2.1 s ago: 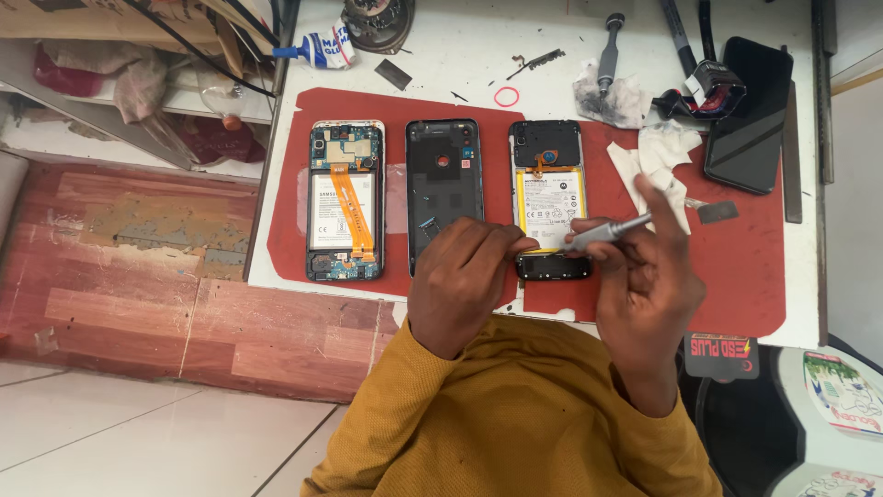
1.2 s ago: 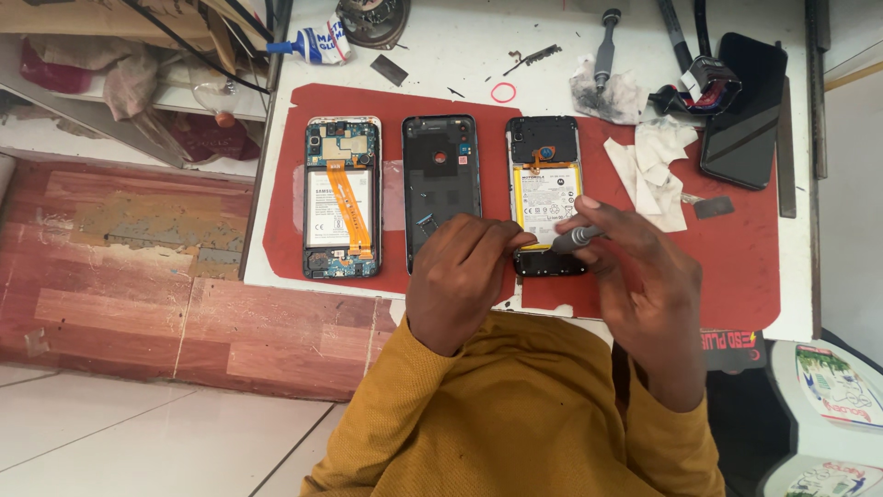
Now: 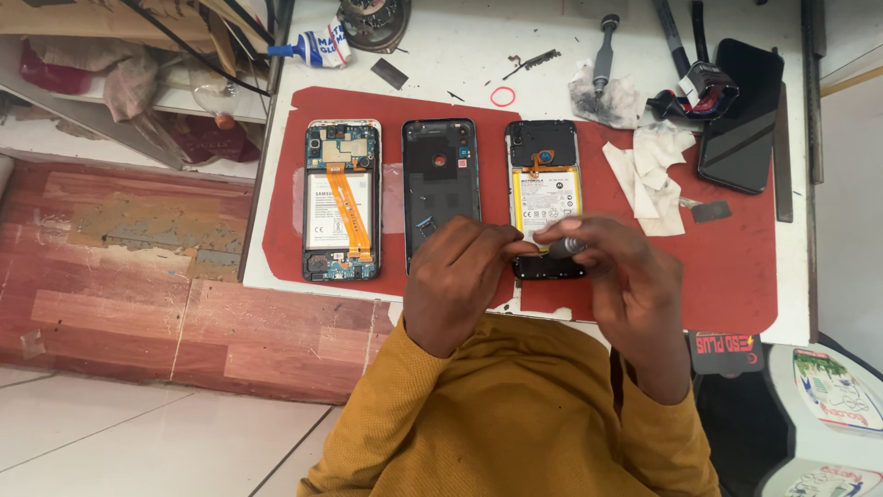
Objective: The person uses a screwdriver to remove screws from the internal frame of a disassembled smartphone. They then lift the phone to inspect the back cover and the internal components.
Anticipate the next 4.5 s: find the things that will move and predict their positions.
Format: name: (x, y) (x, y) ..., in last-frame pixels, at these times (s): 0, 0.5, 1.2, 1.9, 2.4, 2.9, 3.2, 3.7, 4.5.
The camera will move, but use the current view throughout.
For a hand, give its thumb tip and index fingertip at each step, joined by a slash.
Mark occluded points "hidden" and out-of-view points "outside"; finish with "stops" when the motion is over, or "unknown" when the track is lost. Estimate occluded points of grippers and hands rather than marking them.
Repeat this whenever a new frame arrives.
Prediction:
silver precision screwdriver: (564, 247) (560, 249) (568, 244) (560, 253) (577, 241) (559, 249) (563, 249) (557, 249) (579, 232)
right hand: (582, 249)/(572, 225) (568, 253)/(567, 225) (564, 254)/(576, 210) (585, 248)/(562, 213) (564, 255)/(600, 195) (578, 245)/(562, 216) (589, 249)/(568, 211) (583, 249)/(561, 218) (569, 237)/(606, 181)

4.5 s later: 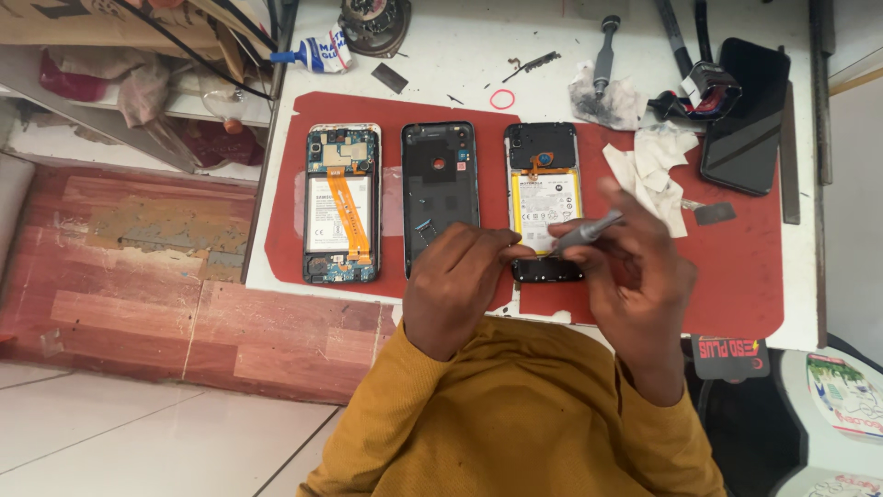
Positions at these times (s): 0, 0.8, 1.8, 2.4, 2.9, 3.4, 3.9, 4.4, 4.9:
silver precision screwdriver: (581, 235) (591, 226) (629, 229) (625, 229) (591, 248) (584, 248) (592, 241) (589, 244) (576, 254)
left hand: (515, 249)/(511, 239) (514, 255)/(513, 238) (518, 253)/(514, 241) (530, 271)/(531, 262) (534, 277)/(532, 264) (533, 278)/(531, 263) (539, 281)/(531, 262) (539, 277)/(531, 259) (519, 270)/(529, 249)
right hand: (572, 239)/(607, 183) (579, 234)/(654, 179) (616, 229)/(682, 180) (613, 231)/(678, 172) (594, 249)/(613, 206) (581, 261)/(590, 214) (609, 244)/(605, 204) (577, 254)/(604, 201) (598, 265)/(574, 232)

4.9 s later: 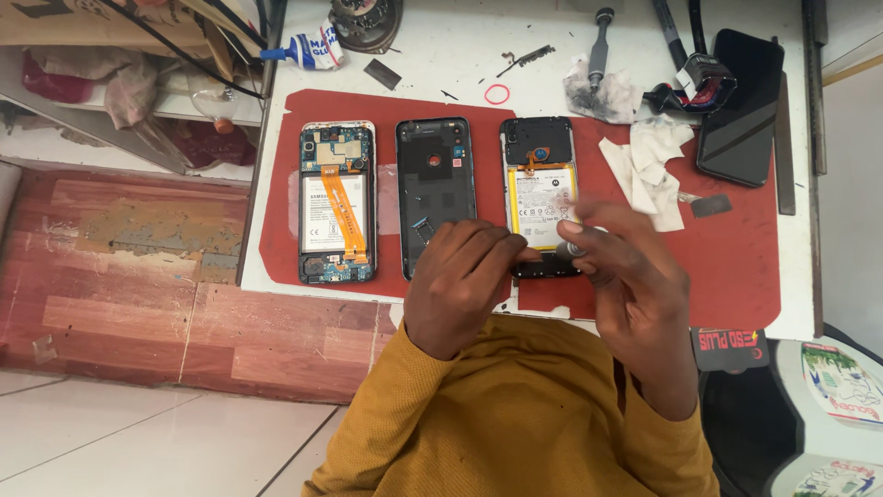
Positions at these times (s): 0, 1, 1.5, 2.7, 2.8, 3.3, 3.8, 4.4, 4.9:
silver precision screwdriver: (570, 248) (564, 241) (649, 229) (614, 243) (606, 248) (599, 249) (608, 245) (624, 237) (591, 227)
right hand: (592, 259)/(568, 226) (571, 245)/(565, 209) (630, 229)/(705, 186) (624, 244)/(637, 211) (618, 248)/(622, 217) (601, 241)/(606, 210) (606, 242)/(629, 209) (607, 242)/(654, 194) (584, 235)/(654, 182)

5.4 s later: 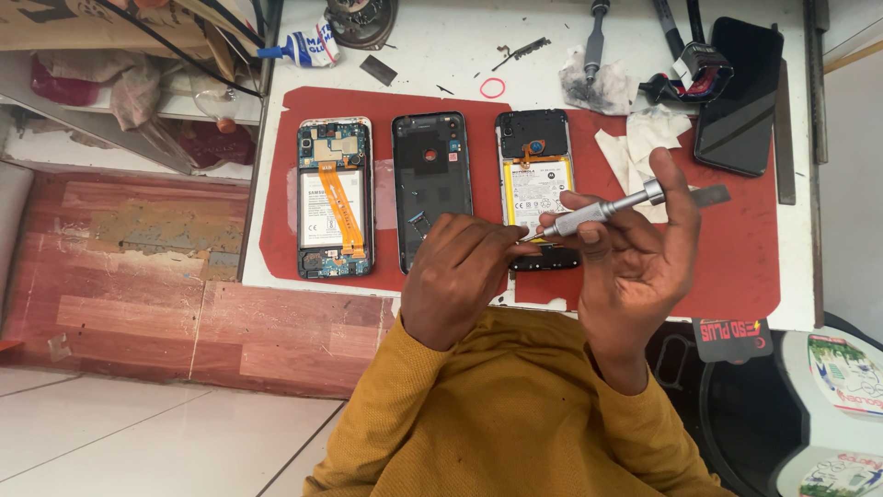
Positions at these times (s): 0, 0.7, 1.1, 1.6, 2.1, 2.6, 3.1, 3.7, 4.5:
silver precision screwdriver: (595, 213) (665, 119) (616, 88) (616, 89) (617, 92) (590, 121) (588, 117) (592, 107) (591, 102)
left hand: (528, 254)/(517, 232) (536, 265)/(525, 252) stops
right hand: (591, 220)/(659, 166) (658, 133)/(686, 44) (609, 96)/(645, 17) (607, 104)/(647, 25) (608, 109)/(655, 18) (592, 135)/(596, 77) (607, 133)/(591, 81) (602, 123)/(596, 60) (584, 136)/(591, 58)

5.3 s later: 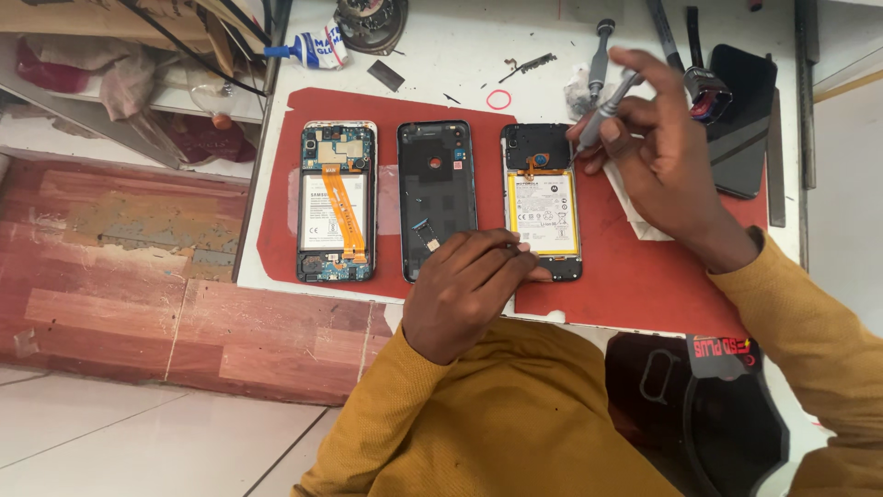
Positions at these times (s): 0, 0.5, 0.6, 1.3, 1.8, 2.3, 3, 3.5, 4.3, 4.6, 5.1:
silver precision screwdriver: (603, 115) (632, 169) (626, 169) (632, 147) (634, 143) (632, 147) (621, 169) (622, 172) (634, 174) (635, 194) (628, 181)
left hand: (534, 276)/(527, 258) (535, 276)/(525, 258) (536, 276)/(525, 258) (533, 275)/(526, 258) (535, 276)/(526, 258) (534, 279)/(527, 263) (538, 284)/(526, 271) (566, 296)/(570, 273) (577, 248)/(580, 204) (574, 249)/(572, 220) (577, 245)/(566, 223)
right hand: (605, 124)/(618, 56) (599, 235)/(575, 159) (592, 241)/(571, 166) (577, 196)/(583, 135) (577, 172)/(589, 122) (580, 193)/(586, 133) (579, 242)/(578, 171) (586, 234)/(576, 170) (588, 231)/(584, 175) (596, 238)/(585, 193) (597, 236)/(586, 187)

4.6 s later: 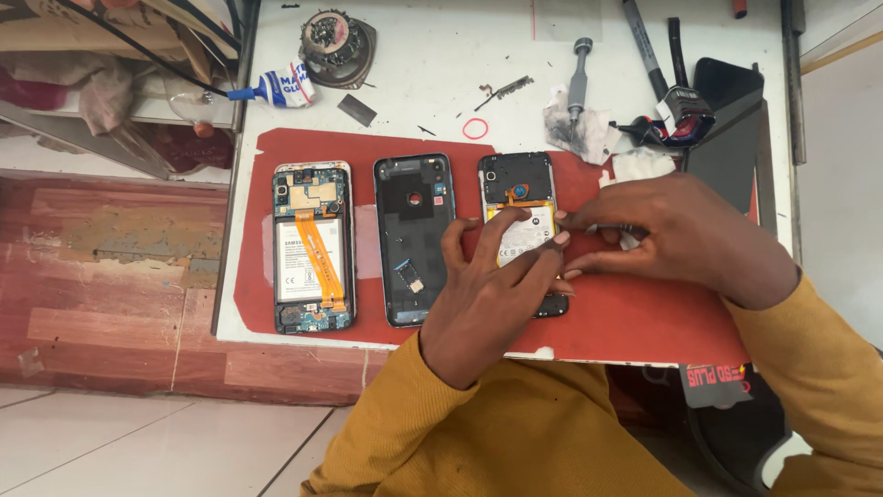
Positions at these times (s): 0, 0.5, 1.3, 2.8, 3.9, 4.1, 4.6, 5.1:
silver precision screwdriver: (620, 228) (612, 217) (598, 197) (602, 198) (590, 137) (528, 137) (518, 134) (518, 136)
left hand: (559, 287)/(555, 258) (562, 282)/(550, 261) (556, 274)/(534, 267) (554, 273)/(538, 257) (555, 292)/(555, 274) stops
right hand: (581, 272)/(570, 224) (582, 271)/(570, 220) (588, 212)/(604, 137) (608, 188)/(631, 134) (590, 153)/(596, 69) (522, 147)/(521, 73) (511, 142)/(516, 69) (510, 148)/(516, 68)

